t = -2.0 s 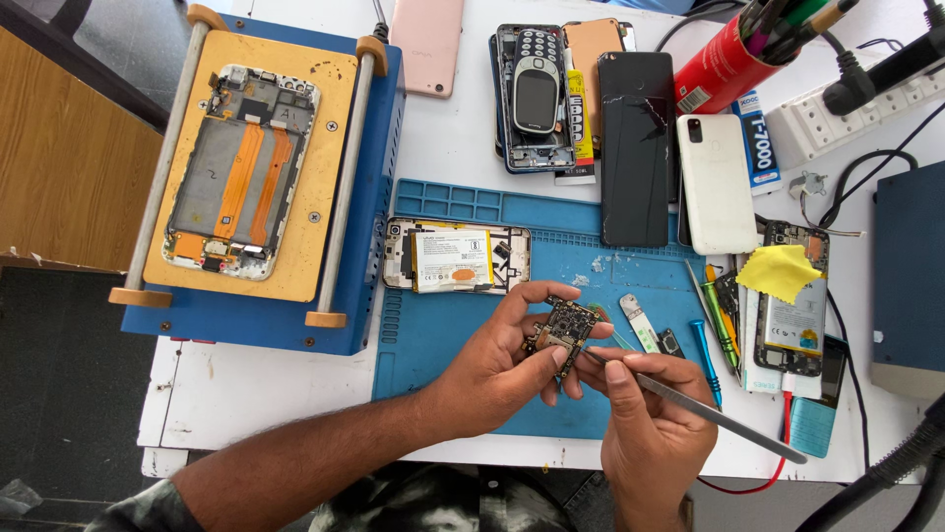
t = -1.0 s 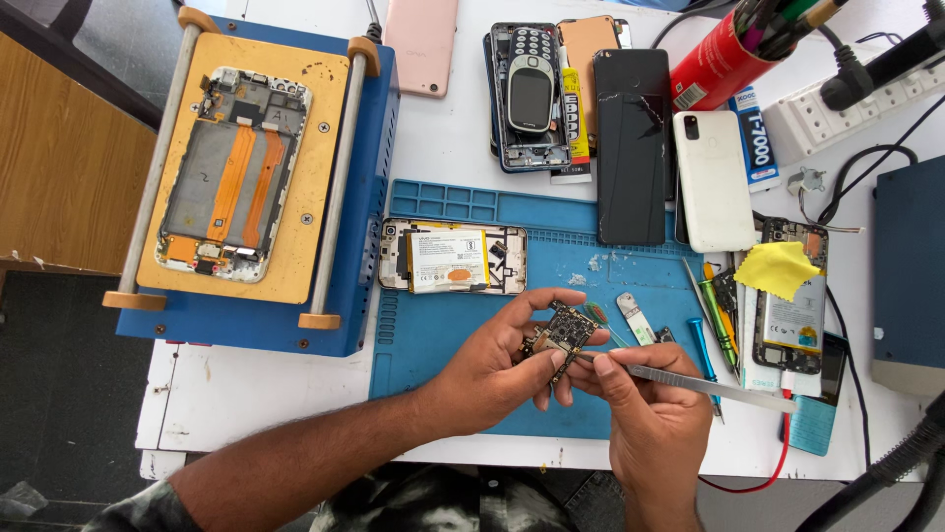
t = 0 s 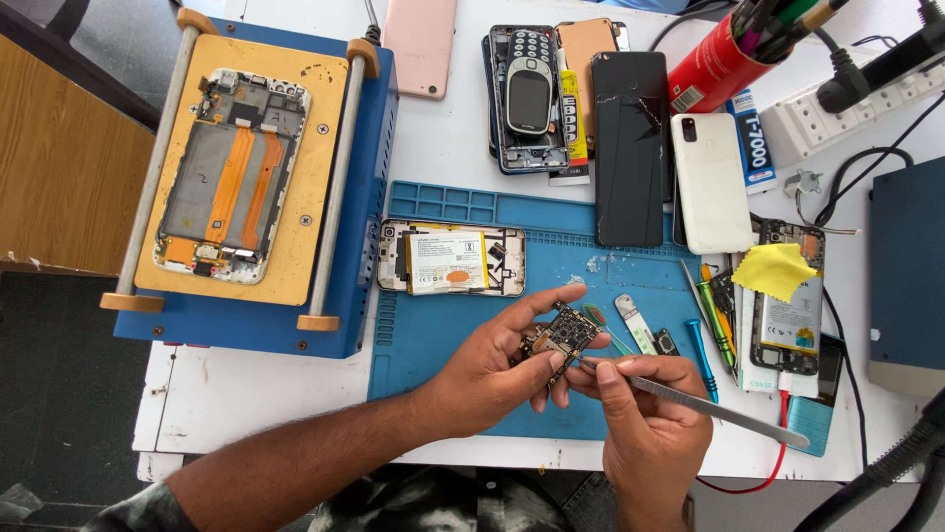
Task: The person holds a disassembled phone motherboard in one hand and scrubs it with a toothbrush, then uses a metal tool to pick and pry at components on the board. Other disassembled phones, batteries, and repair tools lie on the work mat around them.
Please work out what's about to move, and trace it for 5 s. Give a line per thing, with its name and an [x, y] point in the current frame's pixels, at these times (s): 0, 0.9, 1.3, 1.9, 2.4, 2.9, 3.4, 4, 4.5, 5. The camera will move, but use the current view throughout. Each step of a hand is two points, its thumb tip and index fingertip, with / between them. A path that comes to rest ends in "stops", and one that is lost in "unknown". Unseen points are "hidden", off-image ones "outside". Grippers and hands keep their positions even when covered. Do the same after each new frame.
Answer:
phone motherboard: [563, 338] [548, 319] [557, 321] [556, 323] [555, 327] [556, 329] [562, 339] stops
metal scalpel: [691, 402] [701, 441] [645, 449] [633, 449] [627, 450] [609, 451] [631, 455] [641, 449] [635, 454] [617, 449]
left hand: [559, 356]/[577, 290] [538, 323]/[550, 267] [546, 331]/[560, 268] [555, 336]/[565, 274] [550, 334]/[565, 281] [549, 335]/[567, 289] [553, 338]/[577, 294] [558, 347]/[577, 296] stops
right hand: [611, 370]/[628, 363] [622, 386]/[640, 380] [590, 378]/[599, 370] [585, 382]/[591, 367] [589, 381]/[589, 372] [581, 376]/[580, 374] [590, 382]/[601, 387] [591, 388]/[608, 389] [588, 386]/[602, 384] [584, 384]/[589, 379]

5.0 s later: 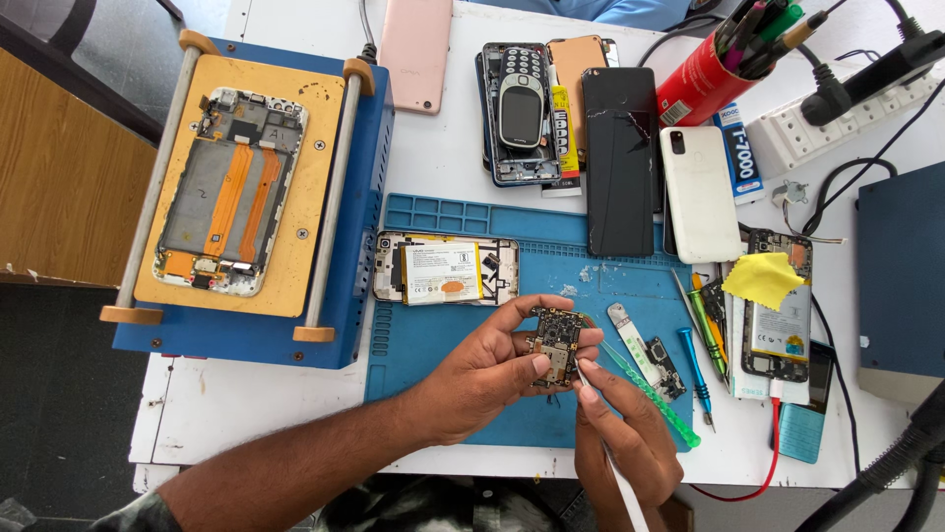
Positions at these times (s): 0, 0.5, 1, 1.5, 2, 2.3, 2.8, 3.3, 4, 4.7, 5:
metal scalpel: [611, 458] [639, 463] [640, 427] [622, 432] [626, 424] [631, 429] [602, 429] [607, 432] [677, 449] [690, 444] [675, 410]
left hand: [547, 356]/[568, 306] [546, 356]/[568, 306] [543, 371]/[573, 316] [547, 375]/[579, 327] [549, 370]/[575, 318] [548, 375]/[580, 325] [548, 378]/[585, 337] [545, 375]/[581, 337] [537, 353]/[565, 299] [548, 353]/[559, 291] [547, 354]/[560, 293]
right hand: [578, 393]/[583, 388] [587, 387]/[600, 387] [599, 378]/[596, 357] [586, 372]/[591, 363] [582, 371]/[585, 355] [583, 372]/[585, 363] [572, 371]/[586, 372] [575, 374]/[585, 372] [644, 381]/[630, 371] [624, 400]/[613, 372] [614, 380]/[611, 364]

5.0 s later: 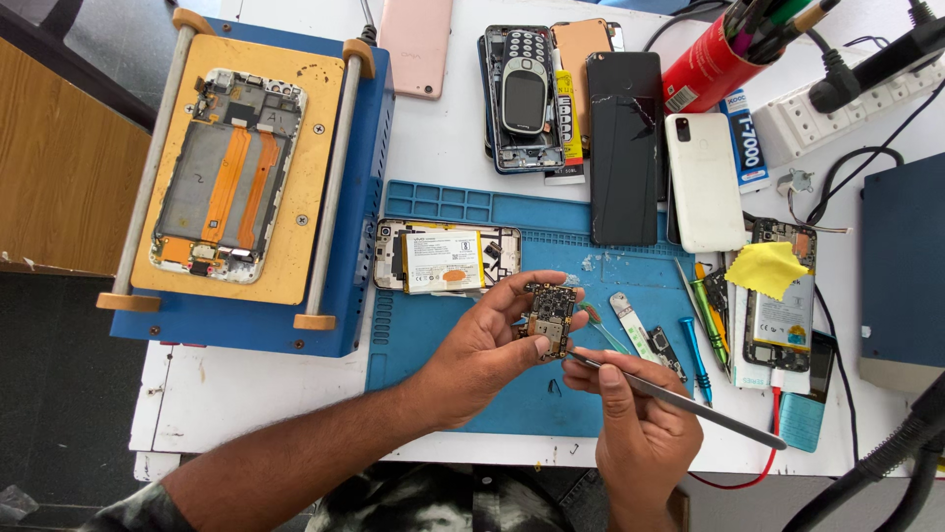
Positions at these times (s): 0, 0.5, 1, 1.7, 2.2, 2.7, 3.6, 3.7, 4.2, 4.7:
metal scalpel: [676, 399] [672, 391] [662, 374] [664, 370] [659, 366] [652, 363] [667, 396] [652, 428] [624, 440] [623, 436]
left hand: [548, 343]/[561, 282] [551, 343]/[561, 283] [548, 337]/[561, 287] [551, 342]/[565, 288] [553, 345]/[569, 293] [553, 347]/[571, 296] [541, 330]/[549, 272] [542, 329]/[545, 272] stops
right hand: [615, 369]/[612, 354] [614, 364]/[611, 347] [601, 354]/[596, 342] [615, 356]/[604, 345] [609, 357]/[599, 346] [609, 358]/[599, 349] [607, 371]/[605, 357] [588, 378]/[594, 362] [574, 376]/[584, 362] [580, 376]/[587, 361]

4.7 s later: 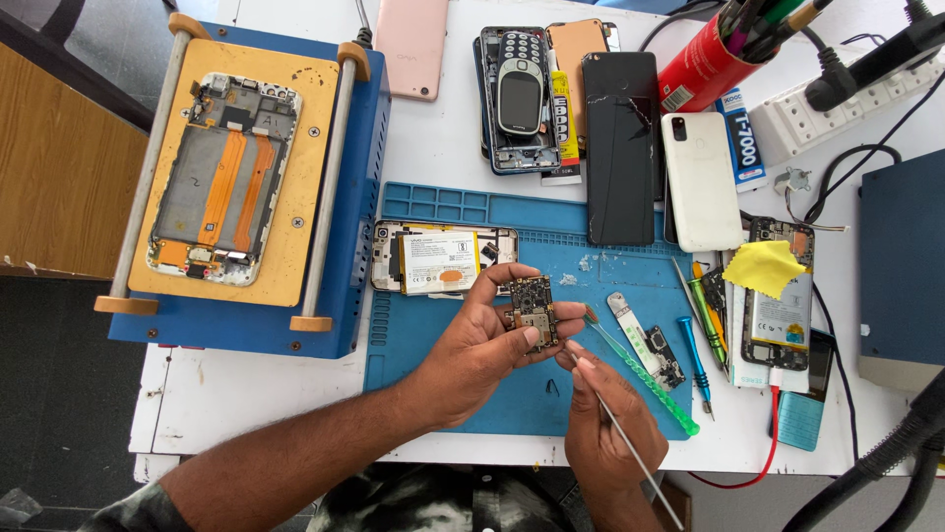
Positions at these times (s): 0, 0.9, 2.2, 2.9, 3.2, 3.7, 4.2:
phone motherboard: [533, 312] [541, 324] [546, 322] [549, 326] [550, 328] [554, 333] [556, 339]
metal scalpel: [622, 436] [585, 407] [686, 434] [666, 411] [667, 411] [670, 403] [659, 385]
left hand: [536, 330]/[537, 276] [547, 345]/[554, 290] [537, 332]/[556, 272] [540, 332]/[557, 273] [545, 335]/[561, 279] [548, 342]/[568, 289] [547, 342]/[572, 293]
right hand: [578, 376]/[586, 361] [553, 367]/[571, 339] [639, 395]/[627, 349] [608, 368]/[606, 354] [611, 371]/[606, 354] [609, 368]/[602, 355] [606, 368]/[596, 355]

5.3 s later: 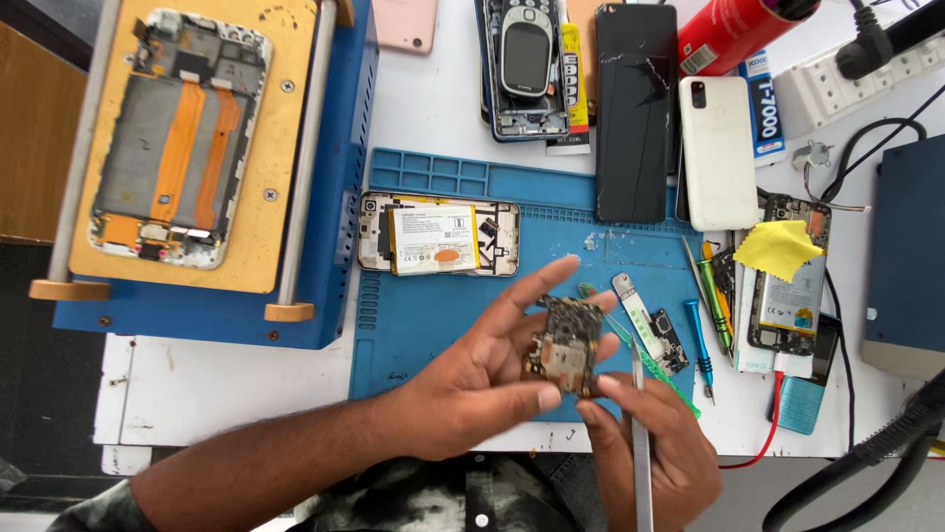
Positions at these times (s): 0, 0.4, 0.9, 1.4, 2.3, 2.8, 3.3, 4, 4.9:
phone motherboard: [569, 346] [598, 402] [604, 400] [608, 401] [607, 392] [606, 392] [603, 379] [605, 374] [584, 344]
metal scalpel: [639, 443] [669, 475] [690, 467] [690, 460] [699, 476] [704, 472] [685, 464] [701, 458] [731, 459]
left hand: [551, 393]/[563, 264] [567, 460]/[589, 302] [572, 446]/[591, 296] [580, 447]/[594, 294] [578, 441]/[593, 297] [575, 434]/[582, 296] [573, 416]/[591, 293] [573, 418]/[602, 301] [566, 386]/[583, 286]
right hand: [585, 403]/[616, 386] [615, 463]/[638, 451] [669, 449]/[660, 440] [646, 450]/[652, 433] [649, 429]/[642, 426] [645, 431]/[632, 422] [622, 412]/[630, 404] [639, 424]/[641, 414] [667, 416]/[665, 404]

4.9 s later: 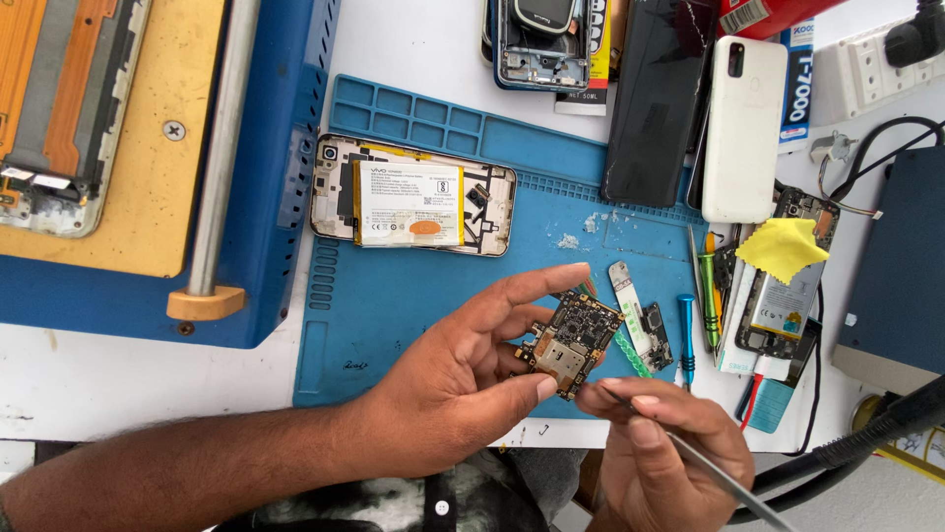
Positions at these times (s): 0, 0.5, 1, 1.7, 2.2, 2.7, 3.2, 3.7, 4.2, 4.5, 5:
metal scalpel: [706, 465] [698, 453] [717, 451] [707, 435] [700, 425] [705, 408] [704, 419] [709, 427] [713, 436] stops
left hand: [549, 387]/[578, 274] [552, 385]/[580, 273] [546, 380]/[575, 270] [546, 376]/[582, 276] [545, 367]/[576, 265] [548, 373]/[581, 278] [556, 367]/[579, 270] [558, 374]/[587, 269] stops
right hand: [644, 416]/[643, 402] [630, 399]/[645, 397] [630, 391]/[642, 385] [615, 385]/[629, 383] [605, 374]/[619, 373] [603, 380]/[615, 378] [614, 384]/[623, 379] [622, 383]/[635, 380] [619, 388]/[631, 388] stops

